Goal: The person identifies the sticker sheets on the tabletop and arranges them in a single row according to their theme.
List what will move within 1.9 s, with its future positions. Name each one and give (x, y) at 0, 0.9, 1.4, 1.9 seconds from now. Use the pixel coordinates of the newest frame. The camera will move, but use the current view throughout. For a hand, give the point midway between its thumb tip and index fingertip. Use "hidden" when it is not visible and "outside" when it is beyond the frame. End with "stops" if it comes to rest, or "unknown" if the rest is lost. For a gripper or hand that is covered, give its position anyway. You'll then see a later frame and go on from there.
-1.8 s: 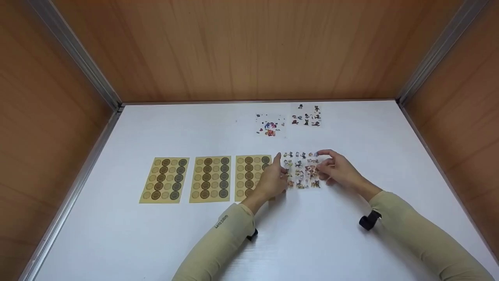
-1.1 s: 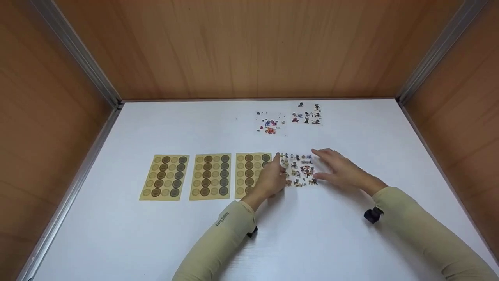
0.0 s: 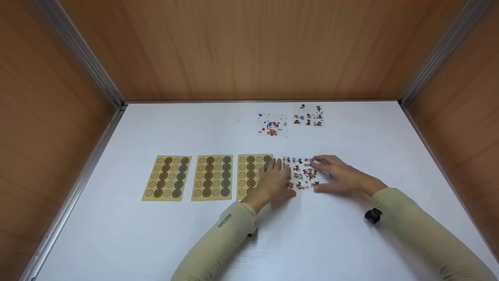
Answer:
left hand: (290, 184) (289, 184) (287, 184) (283, 156)
right hand: (309, 176) (310, 177) (310, 176) (306, 146)

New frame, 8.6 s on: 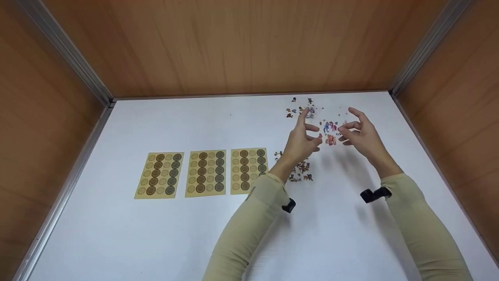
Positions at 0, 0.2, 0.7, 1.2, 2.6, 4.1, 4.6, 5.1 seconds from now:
clear sticker sheet with colorful pink, blue and orange figures: (331, 127) (336, 130) (343, 139) (341, 154) (335, 165) stops
left hand: (313, 124) (320, 128) (325, 140) (324, 156) (323, 166) (320, 177) (320, 177) (326, 157)
right hand: (341, 118) (347, 121) (356, 133) (356, 144) (340, 169) (338, 171) (338, 170) (334, 134)

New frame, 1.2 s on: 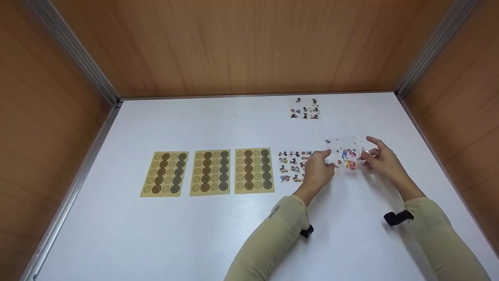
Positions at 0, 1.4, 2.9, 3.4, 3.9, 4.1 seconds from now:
clear sticker sheet with colorful pink, blue and orange figures: (345, 155) (339, 166) stops
left hand: (328, 157) (327, 166) (324, 178) (324, 178) (330, 158) unknown
right hand: (360, 145) (344, 170) (342, 171) (342, 171) (338, 135) unknown

